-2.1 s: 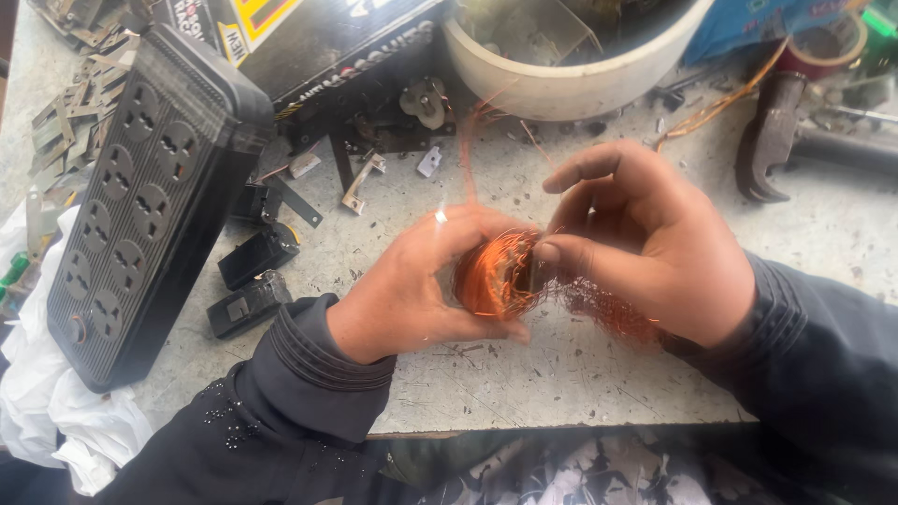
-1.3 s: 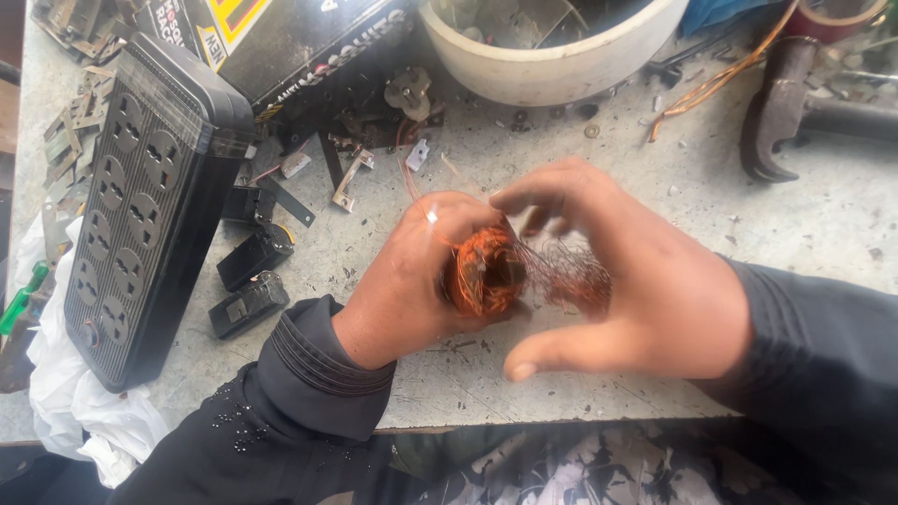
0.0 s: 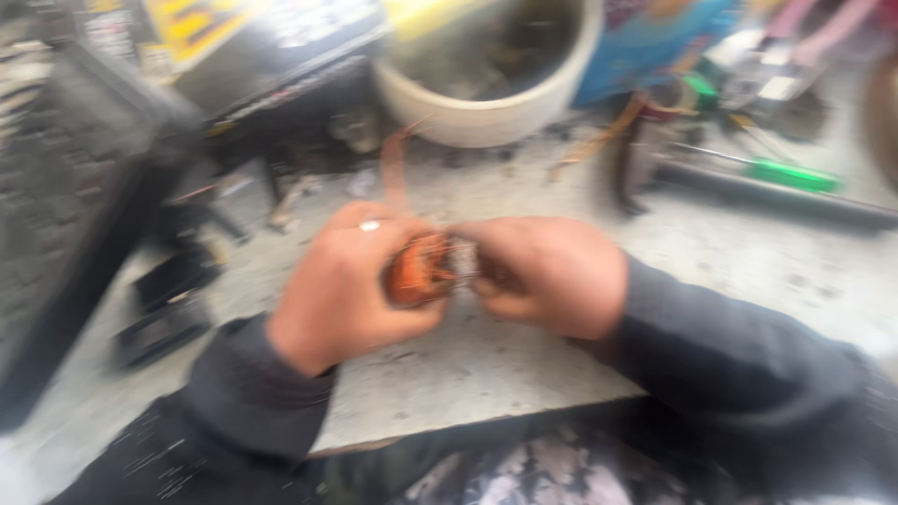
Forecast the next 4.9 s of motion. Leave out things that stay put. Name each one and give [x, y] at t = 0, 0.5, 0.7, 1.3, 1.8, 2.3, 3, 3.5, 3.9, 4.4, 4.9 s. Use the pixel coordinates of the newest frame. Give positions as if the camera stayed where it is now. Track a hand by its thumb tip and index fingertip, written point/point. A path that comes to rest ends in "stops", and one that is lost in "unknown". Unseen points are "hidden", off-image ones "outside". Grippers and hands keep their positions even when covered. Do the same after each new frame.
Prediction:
copper wire coil on bobbin: [422, 268] [408, 245] [409, 252] [430, 251] [443, 261] [416, 238] [446, 259] [414, 232] [425, 252] [423, 243] [427, 238]
tangle of loose copper wire: [486, 243] [477, 234] [490, 233] [526, 231] [541, 226] [500, 226] [500, 218] [500, 212] [487, 211] [480, 177] [485, 185]
left hand: [435, 297]/[431, 236] [444, 285]/[425, 224] [445, 279]/[432, 235] [455, 300]/[436, 221] [433, 294]/[463, 210] [421, 248]/[404, 148] [435, 263]/[462, 201] [435, 274]/[420, 197] [459, 301]/[435, 209] [454, 285]/[425, 193] [456, 274]/[424, 191]
right hand: [486, 287]/[455, 236] [469, 284]/[458, 197] [456, 279]/[447, 240] [481, 243]/[475, 202] [524, 162]/[518, 160] [509, 262]/[487, 182] [481, 256]/[484, 246] [541, 228]/[532, 217] [467, 258]/[438, 224] [466, 271]/[454, 252] [478, 230]/[481, 220]

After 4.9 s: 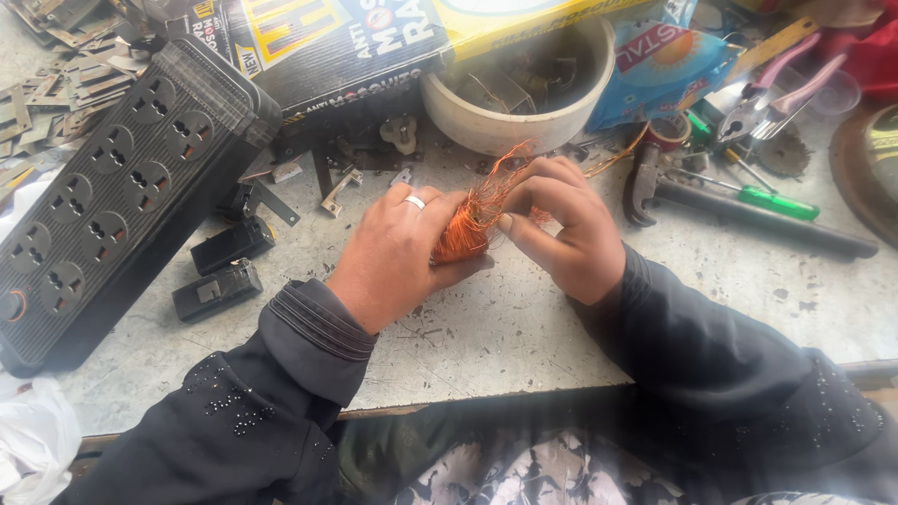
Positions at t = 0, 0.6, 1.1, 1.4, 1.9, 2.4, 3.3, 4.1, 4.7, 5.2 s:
copper wire coil on bobbin: [463, 231] [460, 225] [456, 225] [448, 211] [443, 209] [452, 216] [432, 172] [466, 227] [434, 192] [464, 221]
tangle of loose copper wire: [516, 189] [513, 178] [504, 176] [504, 178] [509, 200] [519, 193] [519, 154] [515, 212] [512, 204] [536, 228]
left hand: [485, 265]/[463, 191] [472, 250]/[460, 187] [477, 258]/[451, 192] [477, 246]/[459, 190] [473, 231]/[465, 201] [481, 256]/[460, 182] [457, 211]/[433, 135] [492, 261]/[472, 183] [442, 196]/[453, 185] [487, 255]/[473, 199]
right hand: [509, 226]/[512, 218] [491, 265]/[514, 256] [492, 263]/[494, 225] [504, 245]/[515, 239] [517, 256]/[519, 240] [522, 256]/[528, 248] [618, 125]/[600, 166] [491, 254]/[488, 221] [518, 255]/[517, 242] [506, 261]/[507, 198]

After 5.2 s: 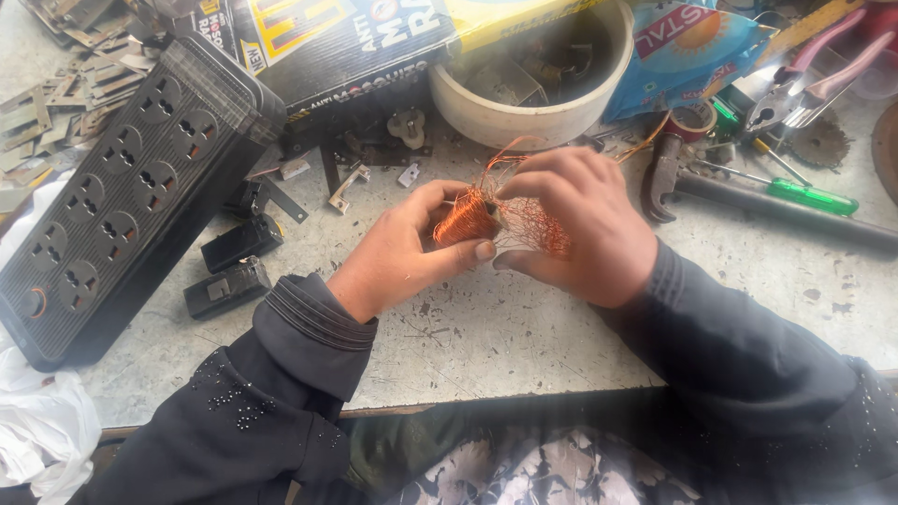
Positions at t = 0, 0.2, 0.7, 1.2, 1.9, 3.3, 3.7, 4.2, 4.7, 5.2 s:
copper wire coil on bobbin: [467, 217] [459, 204] [400, 177] [469, 228] [483, 191] [467, 229] [437, 195] [425, 186] [444, 201] [449, 204]
tangle of loose copper wire: [540, 224] [523, 191] [497, 203] [536, 218] hidden [546, 199] [539, 225] [527, 214] [527, 217] [546, 249]
left hand: [490, 252]/[477, 194] [469, 227]/[472, 190] [405, 176]/[424, 157] [465, 269]/[481, 210] [486, 216]/[484, 159] [476, 271]/[488, 190] [457, 220]/[451, 183] [443, 198]/[448, 174] [459, 209]/[462, 188] [435, 182]/[466, 198]
right hand: [510, 258]/[510, 193] [513, 224]/[531, 221] [518, 244]/[541, 209] [510, 249]/[504, 142] [512, 244]/[521, 223] [514, 210]/[506, 204] [559, 211]/[539, 197] [625, 131]/[608, 108] [484, 240]/[498, 196] [532, 215]/[529, 224]

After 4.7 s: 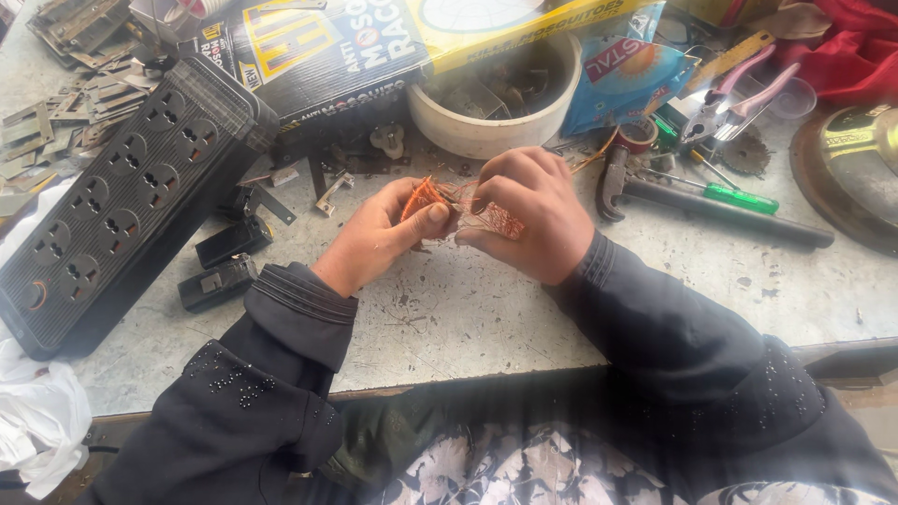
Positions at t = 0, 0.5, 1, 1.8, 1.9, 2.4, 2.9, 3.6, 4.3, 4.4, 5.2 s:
copper wire coil on bobbin: [428, 208] [432, 210] [432, 222] [433, 229] [431, 227] [451, 234] [443, 208] [458, 213] [452, 217] [452, 221] [444, 215]
tangle of loose copper wire: [502, 220] [518, 245] [523, 233] [481, 222] [505, 235] [505, 237] [503, 230] hidden hidden hidden [510, 237]
left hand: [442, 214]/[445, 197] [420, 189]/[448, 206] [420, 198]/[458, 204] [447, 251]/[443, 191] [447, 256]/[441, 184] [451, 258]/[472, 191] [438, 237]/[450, 162] [461, 221]/[461, 181] [444, 228]/[442, 197] [446, 230]/[445, 199] [459, 228]/[435, 166]
right hand: [465, 242]/[476, 202] [505, 214]/[503, 223] [499, 185]/[501, 170] [490, 223]/[483, 213] [483, 265]/[480, 222] [486, 247]/[480, 224] [480, 235]/[487, 219] [495, 237]/[495, 215] [504, 234]/[505, 220] [505, 233]/[503, 211] [488, 222]/[486, 205]

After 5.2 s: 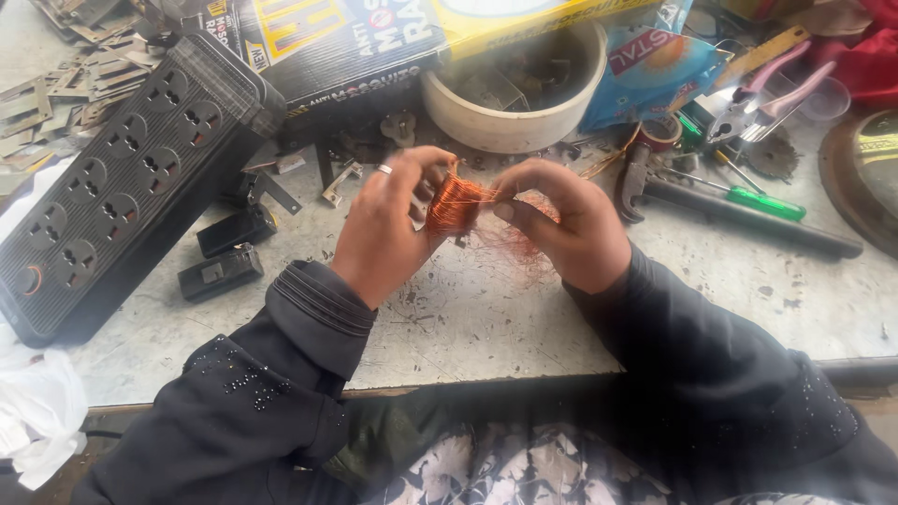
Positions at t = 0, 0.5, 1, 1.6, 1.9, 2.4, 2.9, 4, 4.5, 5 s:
copper wire coil on bobbin: [455, 205] [478, 215] [459, 200] [452, 193] [462, 203] [464, 212] [432, 179] [454, 199] [446, 195] [430, 189]
tangle of loose copper wire: [523, 231] [524, 247] [528, 203] [518, 234] [513, 249] [538, 248] [498, 205] [504, 251] [501, 251] [489, 284]
left hand: [469, 219]/[448, 154] [477, 217]/[497, 171] [468, 209]/[459, 167] [459, 206]/[433, 166] [465, 214]/[445, 180] [462, 216]/[463, 188] [436, 188]/[425, 168] [446, 207]/[447, 178] [438, 198]/[430, 177] [424, 186]/[427, 159]
right hand: [501, 215]/[500, 197] [516, 208]/[518, 197] [587, 122]/[579, 125] [473, 250]/[488, 189] [493, 227]/[494, 200] [530, 186]/[520, 187] [664, 106]/[644, 144] [507, 216]/[509, 207] [536, 166]/[526, 178] [521, 191]/[539, 112]

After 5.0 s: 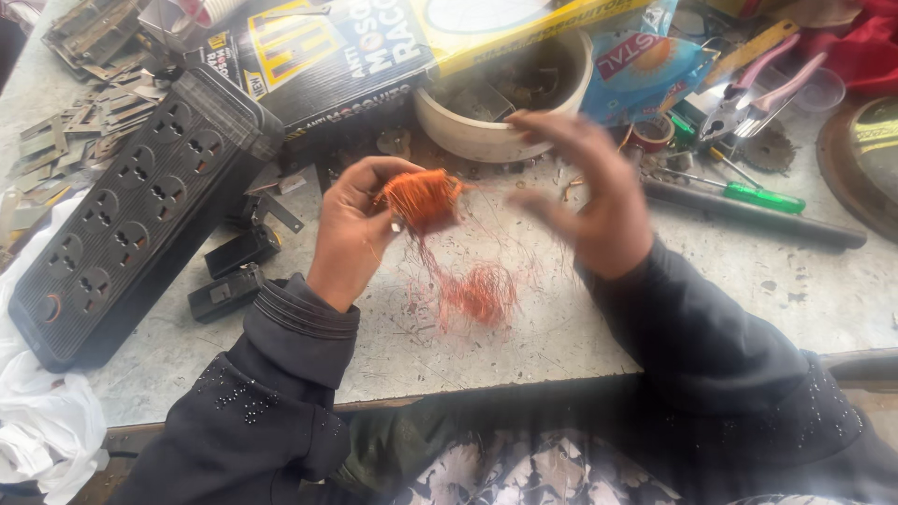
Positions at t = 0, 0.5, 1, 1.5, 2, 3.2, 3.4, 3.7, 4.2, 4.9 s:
copper wire coil on bobbin: [422, 201] [390, 190] [429, 230] [433, 248] [448, 257] [405, 208] [405, 206] [434, 237] [440, 246] [453, 244]
tangle of loose copper wire: [477, 293] [465, 282] [488, 323] [490, 339] [487, 367] [445, 315] [491, 283] [495, 327] [488, 348] [518, 348]
left hand: [417, 199]/[418, 172] [390, 192]/[386, 165] [429, 227]/[434, 201] [437, 242]/[444, 222] [442, 254]/[445, 231] [403, 201]/[395, 175] [402, 198]/[393, 177] [435, 232]/[425, 207] [434, 244]/[430, 215] [446, 239]/[453, 213]
right hand: [508, 198]/[519, 119] [503, 238]/[486, 234] [515, 219]/[488, 200] [518, 228]/[505, 216] [500, 259]/[477, 235] [506, 309]/[492, 304] [552, 181]/[533, 187] [502, 247]/[492, 230] [495, 268]/[474, 247] [500, 240]/[490, 230]

